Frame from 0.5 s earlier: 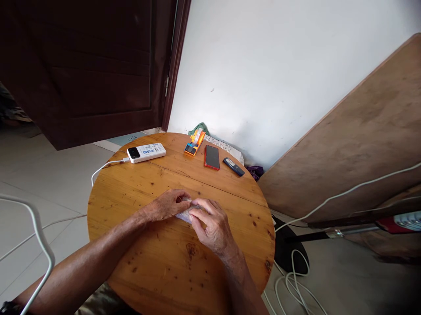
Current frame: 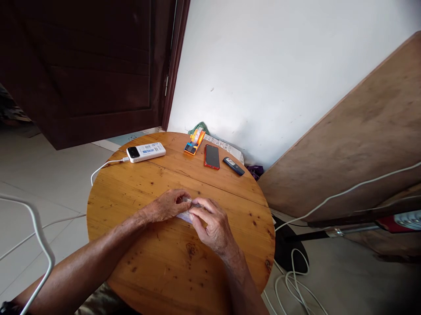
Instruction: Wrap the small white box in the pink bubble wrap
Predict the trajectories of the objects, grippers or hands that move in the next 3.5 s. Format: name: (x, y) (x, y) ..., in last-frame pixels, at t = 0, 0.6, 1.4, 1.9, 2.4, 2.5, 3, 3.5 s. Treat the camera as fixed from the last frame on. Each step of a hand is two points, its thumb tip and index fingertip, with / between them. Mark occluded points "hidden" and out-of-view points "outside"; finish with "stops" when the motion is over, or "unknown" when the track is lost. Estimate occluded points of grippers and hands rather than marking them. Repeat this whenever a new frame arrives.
right hand: (195, 213)/(188, 215) (197, 215)/(188, 216) (197, 212)/(190, 211) (201, 205)/(197, 205) (197, 207)/(190, 202) (199, 206)/(193, 201) (196, 207)/(190, 207) (193, 218)/(190, 198)

